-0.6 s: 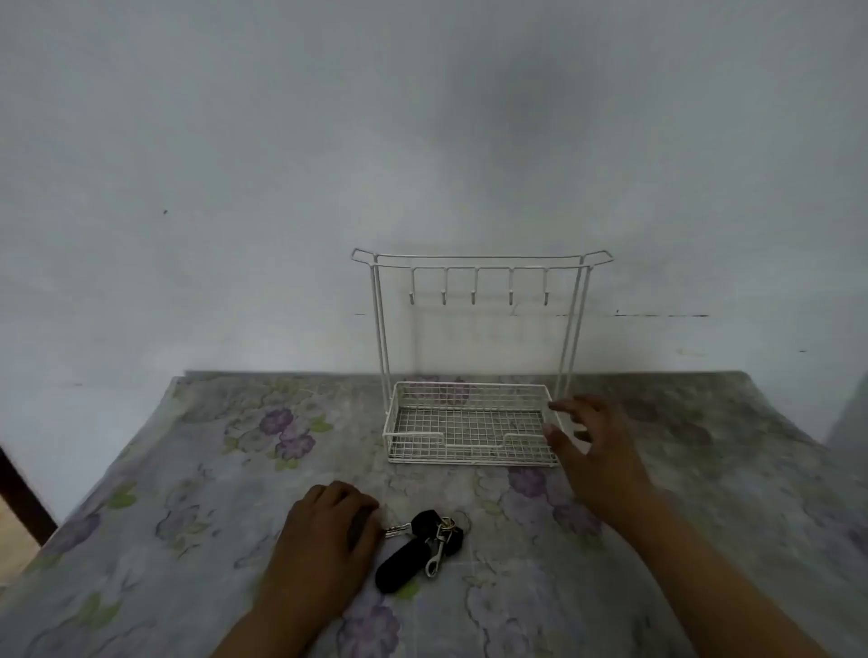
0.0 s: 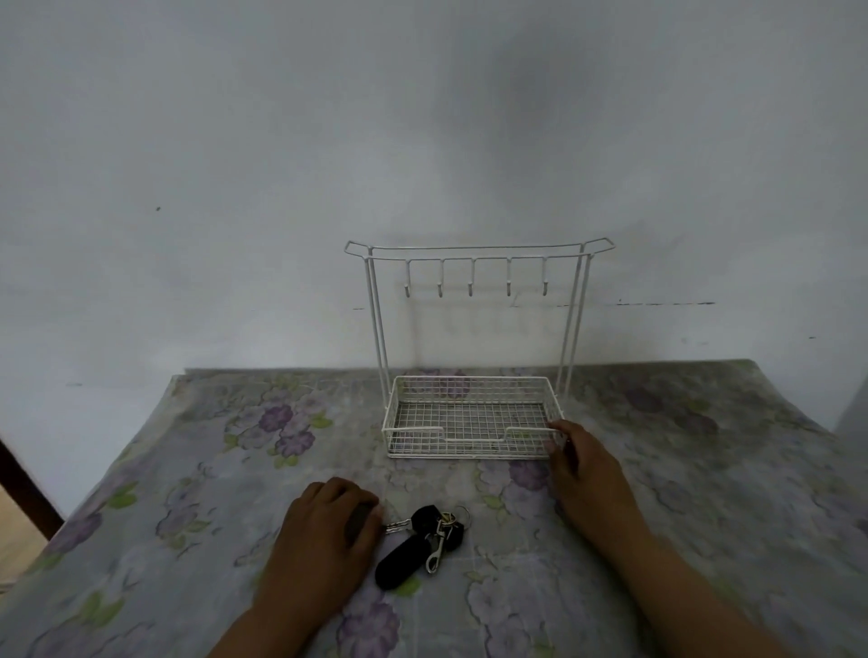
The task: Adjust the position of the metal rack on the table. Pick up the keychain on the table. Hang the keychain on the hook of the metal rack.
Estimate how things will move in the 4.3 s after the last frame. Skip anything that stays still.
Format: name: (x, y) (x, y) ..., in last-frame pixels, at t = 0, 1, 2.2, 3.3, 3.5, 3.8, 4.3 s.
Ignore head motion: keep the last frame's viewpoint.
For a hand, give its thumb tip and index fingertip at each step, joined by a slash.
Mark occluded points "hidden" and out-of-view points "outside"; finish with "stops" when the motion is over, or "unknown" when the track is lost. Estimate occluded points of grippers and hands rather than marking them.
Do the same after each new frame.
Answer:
keychain with keys and black fob: (423, 541) (443, 509) (462, 433) (478, 334) (475, 342) stops
left hand: (380, 509)/(382, 508) (473, 504)/(456, 512) (458, 394)/(466, 392) (459, 289)/(471, 295) (462, 296)/(471, 302) (461, 304)/(470, 308) (438, 328)/(443, 324)
right hand: (557, 446)/(549, 424) (573, 452)/(553, 427) stops

